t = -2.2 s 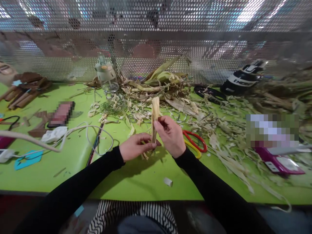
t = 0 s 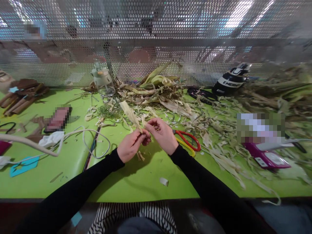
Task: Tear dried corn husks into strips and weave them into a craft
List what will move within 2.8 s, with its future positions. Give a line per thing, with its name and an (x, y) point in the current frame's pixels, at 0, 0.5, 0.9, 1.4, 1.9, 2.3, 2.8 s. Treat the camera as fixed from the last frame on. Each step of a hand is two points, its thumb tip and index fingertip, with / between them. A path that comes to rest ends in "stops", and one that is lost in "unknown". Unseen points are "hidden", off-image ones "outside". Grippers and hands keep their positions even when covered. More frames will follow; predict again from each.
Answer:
bunch of corn husk strips: (136, 123) (142, 124) (145, 125) (144, 126) (144, 126) (145, 128) (138, 126)
left hand: (147, 134)/(149, 138) (145, 135)/(147, 135) (144, 130)/(143, 128) (143, 127)/(146, 133) (143, 129)/(148, 134) (143, 128)/(145, 136) (141, 125)/(142, 127)
right hand: (146, 124)/(149, 124) (148, 123)/(150, 125) (148, 125)/(151, 124) (146, 125)/(147, 126) (147, 128)/(150, 131) stops

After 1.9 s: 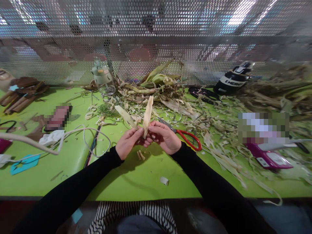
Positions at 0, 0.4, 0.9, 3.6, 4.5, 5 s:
bunch of corn husk strips: (145, 125) (146, 127) (139, 125) (138, 123) (139, 124) (134, 121)
left hand: (144, 128)/(148, 134) (144, 127)/(146, 135) (141, 124)/(142, 126) (144, 127)/(142, 127) (145, 128)/(144, 132) (141, 124)/(141, 129)
right hand: (148, 127)/(151, 130) (148, 129)/(149, 130) (149, 122)/(150, 130) (121, 222)/(124, 217) (165, 107)/(164, 117) (210, 93)/(208, 97)

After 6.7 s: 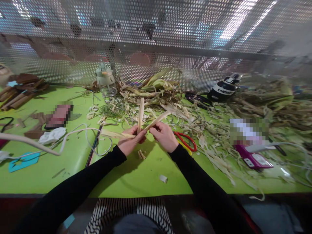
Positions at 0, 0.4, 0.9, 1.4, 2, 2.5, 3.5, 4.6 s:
bunch of corn husk strips: (140, 128) (136, 126) (139, 124) (143, 125) (144, 129) (148, 130) (145, 132) (143, 128)
left hand: (148, 129)/(144, 132) (145, 127)/(142, 131) (143, 127)/(143, 127) (149, 133)/(148, 129) (145, 130)/(144, 129) (149, 134)/(148, 133) (153, 136)/(148, 134) (141, 126)/(137, 121)
right hand: (150, 128)/(149, 130) (158, 123)/(158, 128) (152, 123)/(152, 125) (150, 127)/(149, 126) (147, 126)/(149, 131) (149, 127)/(152, 132) (145, 133)/(144, 129) (146, 133)/(144, 129)

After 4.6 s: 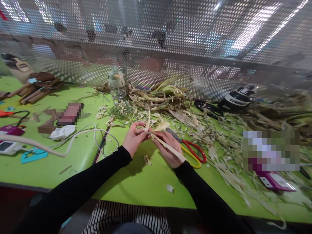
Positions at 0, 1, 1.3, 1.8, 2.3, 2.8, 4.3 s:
bunch of corn husk strips: (151, 133) (162, 131) (160, 131) (154, 131) (155, 136) (156, 139) (160, 138)
left hand: (149, 131)/(145, 125) (159, 145)/(158, 141) (157, 142)/(154, 142) (154, 140)/(153, 139) (156, 146)/(154, 145) (158, 152)/(157, 151) (161, 142)/(154, 135)
right hand: (154, 139)/(152, 135) (155, 135)/(159, 141) (159, 133)/(157, 139) (154, 136)/(155, 140) (157, 135)/(155, 136) (155, 136)/(154, 138) (161, 133)/(167, 130)

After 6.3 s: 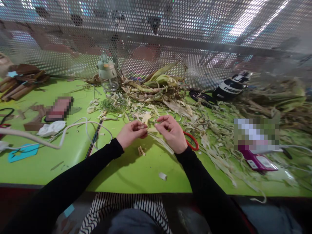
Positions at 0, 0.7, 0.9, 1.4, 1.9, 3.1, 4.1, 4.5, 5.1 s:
bunch of corn husk strips: (151, 129) (149, 135) (152, 133) (153, 135) (143, 130) (146, 137) (148, 133) stops
left hand: (151, 131)/(145, 128) (155, 138)/(153, 135) (154, 129)/(153, 133) (149, 130)/(151, 135) (144, 123)/(148, 125) (154, 135)/(154, 136) (150, 132)/(154, 129) (148, 133)/(150, 129) (150, 137)/(152, 129)
right hand: (154, 124)/(157, 122) (147, 131)/(148, 125) (158, 122)/(155, 125) (157, 123)/(152, 124) (152, 131)/(152, 133) (149, 132)/(145, 131) (152, 131)/(150, 131) (150, 140)/(147, 129) (153, 130)/(153, 132)

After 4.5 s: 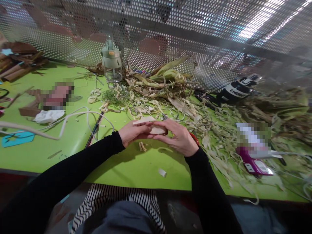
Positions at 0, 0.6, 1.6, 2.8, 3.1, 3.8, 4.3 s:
right hand: (154, 136)/(151, 125) (158, 127)/(157, 128) (156, 128)/(155, 132) (156, 126)/(156, 128) (153, 133)/(153, 132) (155, 133)/(154, 134) (158, 127)/(157, 127)

